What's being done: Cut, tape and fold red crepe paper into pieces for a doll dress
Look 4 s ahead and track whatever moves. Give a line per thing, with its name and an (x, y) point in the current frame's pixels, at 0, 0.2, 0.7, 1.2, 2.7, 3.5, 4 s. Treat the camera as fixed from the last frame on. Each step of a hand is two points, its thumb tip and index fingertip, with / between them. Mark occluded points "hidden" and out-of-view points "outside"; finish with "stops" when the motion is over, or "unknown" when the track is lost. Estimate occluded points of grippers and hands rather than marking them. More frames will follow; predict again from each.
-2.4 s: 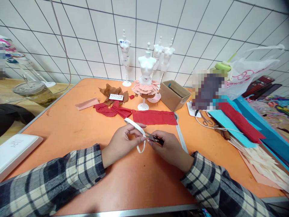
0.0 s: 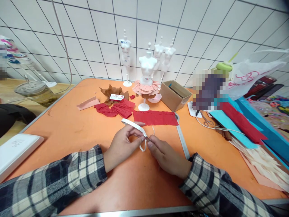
white tape roll: (135, 126) (135, 126) (134, 127) (134, 127) (121, 112) (135, 128) (137, 125)
black thread snips: (148, 139) (148, 139) (149, 142) (148, 141) (156, 150) hidden hidden
left hand: (144, 136)/(144, 126) (144, 137)/(144, 126) (144, 138)/(144, 127) (144, 139)/(144, 126) (123, 123)/(131, 125) (141, 136)/(147, 134) (140, 130)/(142, 117)
right hand: (148, 143)/(151, 151) (147, 144)/(150, 150) (146, 144)/(149, 150) (147, 143)/(148, 151) (156, 154)/(152, 148) (156, 143)/(148, 134) (152, 144)/(157, 138)

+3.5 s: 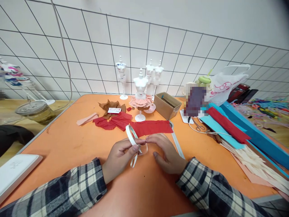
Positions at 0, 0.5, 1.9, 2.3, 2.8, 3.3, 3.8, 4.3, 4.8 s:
white tape roll: (133, 139) (135, 136) (136, 135) (137, 133) (142, 139) (139, 133) (140, 137) (131, 130) (85, 126)
cut strip of white tape: hidden hidden hidden hidden hidden hidden (156, 140) (152, 140) (174, 116)
left hand: (139, 146)/(145, 144) (138, 140)/(140, 128) (134, 142)/(139, 139) (128, 135)/(132, 136) (133, 136)/(136, 135) (129, 134)/(131, 129) (136, 138)/(138, 133) (132, 136)/(131, 140) (85, 138)/(82, 135)
right hand: (153, 152)/(146, 143) (150, 153)/(154, 146) (159, 140)/(157, 140) (162, 139)/(158, 134) (156, 145)/(155, 144) (153, 147)/(152, 143) (165, 143)/(164, 142) (170, 153)/(170, 156) (168, 133)/(179, 114)

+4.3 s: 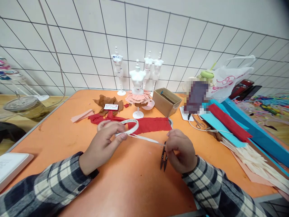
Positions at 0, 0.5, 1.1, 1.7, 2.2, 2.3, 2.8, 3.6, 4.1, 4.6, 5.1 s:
white tape roll: (126, 128) (77, 124) (75, 132) stops
flat red crepe paper rectangle: (150, 125) (150, 125) (147, 136) (150, 136) (146, 136) (146, 136) (146, 136) (146, 136) (143, 138) stops
cut strip of white tape: (148, 139) (173, 114) (157, 132) (160, 158) (143, 137) (144, 139) (146, 132) (140, 134) (137, 131) (140, 128) (138, 130)
left hand: (127, 135)/(126, 139) (77, 137)/(75, 134) (96, 150)/(95, 146) (138, 147)/(141, 138) (137, 141)/(136, 144) (138, 141)/(136, 144) (136, 135)/(137, 137) (134, 145)/(133, 142) (123, 123)/(126, 132) (128, 129)/(127, 124) (126, 130)/(126, 127)
right hand: (168, 152)/(167, 157) (167, 131)/(179, 112) (154, 146)/(153, 129) (180, 150)/(181, 153) (160, 133)/(161, 135) (158, 133)/(159, 134) (158, 130)/(157, 132) (154, 131)/(156, 133) (150, 127)/(152, 129) (154, 124)/(151, 121) (150, 128)/(152, 126)

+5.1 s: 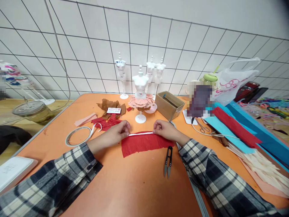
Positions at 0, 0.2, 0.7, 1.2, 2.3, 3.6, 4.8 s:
cut strip of white tape: (141, 134) (141, 134) (141, 134) (141, 134) (143, 134) (140, 136) (147, 134)
left hand: (129, 134)/(129, 131) (128, 135)/(128, 131) (128, 134)/(129, 132) (127, 133)/(130, 132) (128, 134)/(126, 135) (132, 139)/(131, 135) (145, 149)/(143, 155)
right hand: (154, 132)/(155, 130) (154, 132)/(156, 130) (154, 132)/(156, 131) (154, 132)/(155, 131) (158, 132)/(162, 129) (157, 132)/(158, 133) (146, 143)/(141, 143)

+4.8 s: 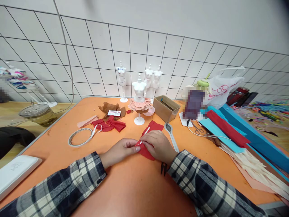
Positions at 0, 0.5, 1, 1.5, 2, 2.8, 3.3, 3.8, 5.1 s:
left hand: (143, 148)/(141, 154) (141, 145)/(142, 150) (140, 146)/(139, 153) (140, 145)/(139, 153) (142, 145)/(143, 151) (139, 148)/(134, 154) (140, 144)/(138, 153) (141, 144)/(141, 152) (141, 146)/(139, 155)

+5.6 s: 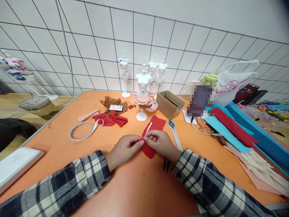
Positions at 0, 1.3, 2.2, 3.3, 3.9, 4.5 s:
left hand: (144, 142)/(141, 149) (144, 142)/(142, 149) (142, 142)/(135, 149) (143, 140)/(144, 147) (142, 139)/(134, 147) (142, 140)/(134, 148)
right hand: (146, 140)/(144, 141) (144, 141)/(143, 142) (145, 140)/(144, 141) (145, 139)/(142, 139) (146, 139)/(144, 133) (145, 139)/(143, 139)

